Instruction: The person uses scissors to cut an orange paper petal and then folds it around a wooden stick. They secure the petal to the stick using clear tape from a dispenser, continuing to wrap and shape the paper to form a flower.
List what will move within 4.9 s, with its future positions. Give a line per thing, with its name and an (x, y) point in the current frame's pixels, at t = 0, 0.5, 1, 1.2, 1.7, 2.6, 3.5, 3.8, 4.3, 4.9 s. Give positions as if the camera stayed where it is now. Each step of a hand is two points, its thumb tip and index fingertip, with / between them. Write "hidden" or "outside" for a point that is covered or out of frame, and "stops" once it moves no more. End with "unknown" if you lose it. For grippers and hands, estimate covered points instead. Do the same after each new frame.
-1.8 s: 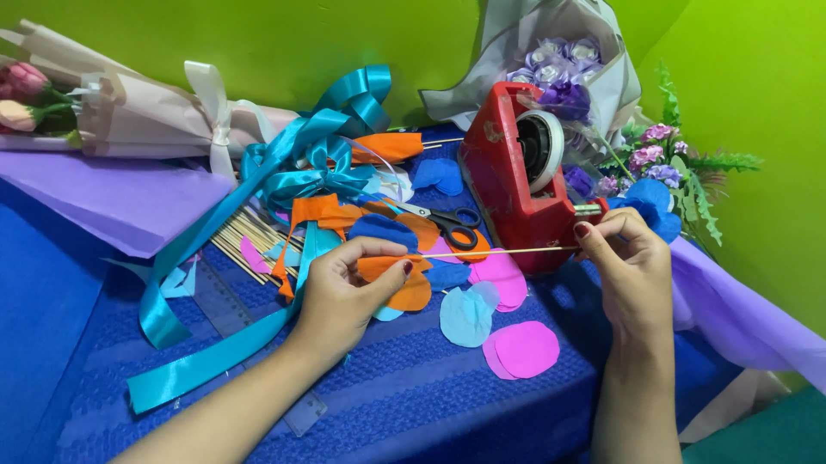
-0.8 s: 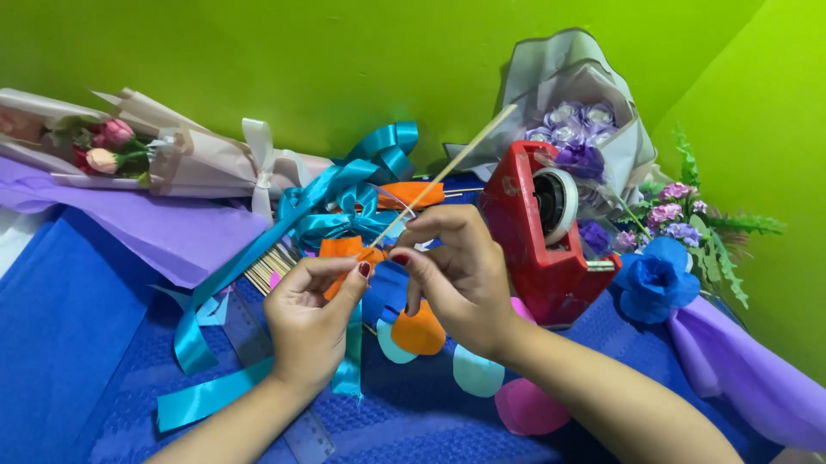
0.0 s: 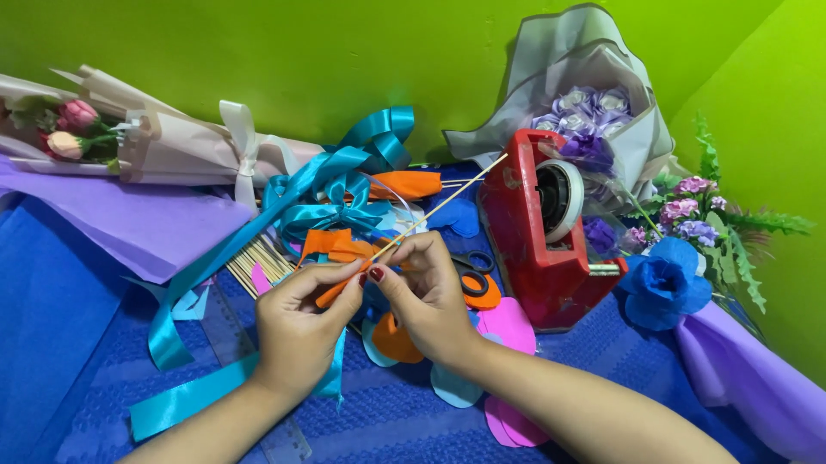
wooden stick with orange paper flower: (403, 236) (417, 248) (424, 260) (426, 259) (400, 233) (410, 239) (399, 237) (408, 235) (422, 228) (425, 226)
left hand: (361, 282)/(361, 265) (390, 296)/(387, 308) (398, 329)/(388, 326) (400, 338)/(388, 335) (367, 277)/(359, 278) (359, 281)/(371, 284) (364, 286)/(369, 278) (365, 287)/(380, 291) (353, 268)/(389, 277) (369, 287)/(383, 282)
right hand: (377, 269)/(396, 265) (393, 272)/(408, 258) (397, 283)/(394, 254) (396, 289)/(391, 257) (384, 277)/(370, 258) (375, 279)/(358, 260) (369, 271)/(364, 269) (370, 282)/(363, 284) (399, 261)/(391, 268) (395, 257)/(394, 275)

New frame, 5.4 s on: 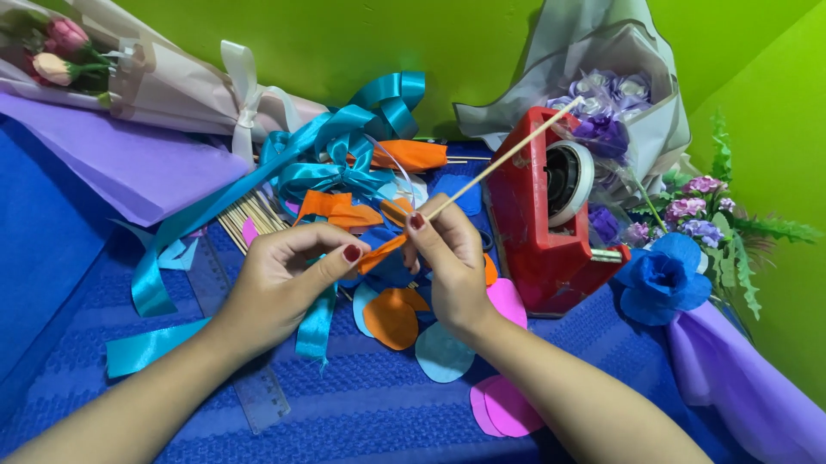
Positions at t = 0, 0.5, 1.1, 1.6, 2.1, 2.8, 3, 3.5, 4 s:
wooden stick with orange paper flower: (444, 206) (478, 220) (455, 221) (437, 223) (447, 226) (454, 213) (452, 212) (459, 216) (463, 220)
left hand: (356, 247)/(366, 245) (378, 275)/(377, 260) (367, 263)/(367, 250) (365, 258)/(365, 248) (367, 258)/(370, 229) (364, 247)/(361, 221) (362, 255)/(353, 221) (350, 246)/(349, 226) (358, 250)/(347, 232)
right hand: (418, 217)/(407, 240) (447, 223)/(428, 243) (426, 231)/(410, 250) (396, 243)/(385, 257) (401, 237)/(393, 249) (424, 216)/(415, 230) (428, 212)/(420, 229) (420, 224)/(420, 240) (413, 230)/(411, 241)

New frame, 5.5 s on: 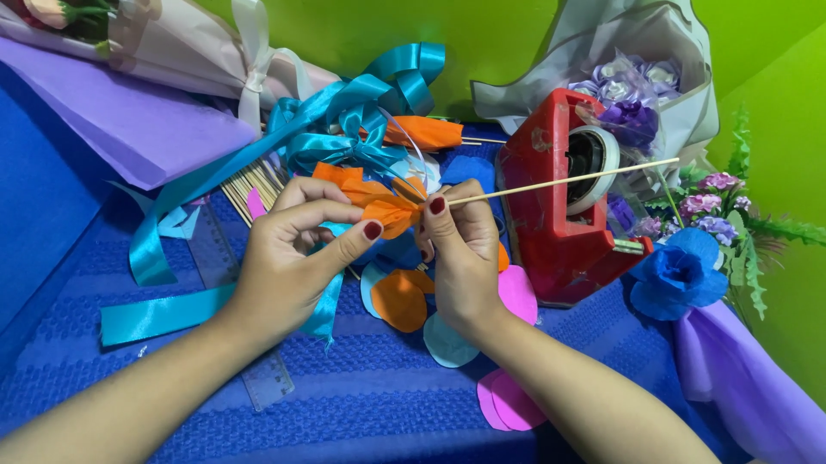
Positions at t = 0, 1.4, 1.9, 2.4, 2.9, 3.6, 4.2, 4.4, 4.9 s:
wooden stick with orange paper flower: (490, 195) (485, 199) (466, 189) (445, 189) (442, 186) (452, 189) (456, 192) (447, 196) (446, 197)
left hand: (372, 231)/(371, 219) (373, 231)/(373, 222) (337, 206)/(335, 194) (369, 236)/(366, 203) (368, 241)/(361, 199) (364, 228)/(354, 188) (364, 226)/(367, 198) (359, 218)/(366, 200) (362, 229)/(377, 205)
right hand: (435, 203)/(436, 218) (430, 202)/(432, 216) (439, 191)/(431, 212) (431, 191)/(422, 217) (424, 195)/(410, 209) (424, 195)/(417, 216) (421, 199)/(422, 223) (423, 202)/(420, 219) (420, 206)/(407, 217)

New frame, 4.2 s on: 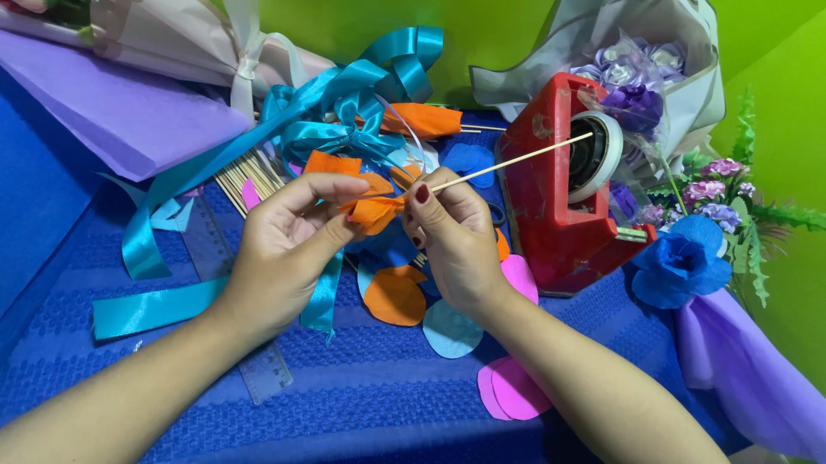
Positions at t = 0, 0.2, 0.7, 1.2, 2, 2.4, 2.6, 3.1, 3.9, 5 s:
wooden stick with orange paper flower: (454, 182) (445, 185) (445, 187) (440, 185) (442, 180) (454, 177) (454, 178) (442, 179) (484, 148) (418, 187)
round orange paper petal: (394, 298) (394, 298) (394, 298) (394, 298) (394, 298) (394, 298) (394, 298) (394, 298) (392, 299) (319, 158)
left hand: (361, 217)/(363, 189) (355, 209)/(362, 191) (358, 221)/(374, 196) (357, 216)/(372, 195) (375, 231)/(393, 209) (367, 226)/(368, 214) (359, 221)/(365, 210) (370, 228)/(382, 207) (395, 336)/(400, 289) (331, 187)/(309, 148)
right hand: (419, 189)/(420, 214) (421, 192)/(418, 210) (417, 197)/(404, 208) (419, 191)/(414, 207) (424, 186)/(421, 204) (434, 179)/(431, 202) (431, 178)/(428, 204) (410, 192)/(408, 220) (478, 137)/(469, 170) (417, 197)/(419, 189)

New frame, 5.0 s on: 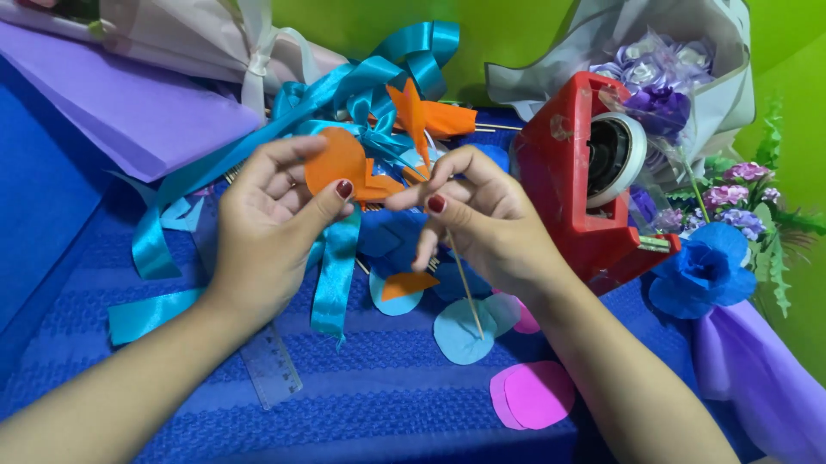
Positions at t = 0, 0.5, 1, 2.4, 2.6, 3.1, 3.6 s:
wooden stick with orange paper flower: (436, 193) (407, 210) (397, 205) (396, 205) (388, 199) (383, 195) (377, 190)
round orange paper petal: (334, 162) (314, 147) (330, 167) (330, 177) (333, 179) (338, 178) (332, 169)
left hand: (345, 191)/(323, 150) (337, 183)/(342, 146) (358, 204)/(368, 176) (348, 206)/(360, 167) (347, 202)/(362, 164) (357, 219)/(361, 169) (354, 209)/(359, 164)
right hand: (435, 204)/(436, 195) (416, 223)/(402, 213) (411, 222)/(395, 210) (406, 226)/(383, 186) (413, 224)/(387, 183) (409, 228)/(389, 187) (415, 231)/(387, 193)

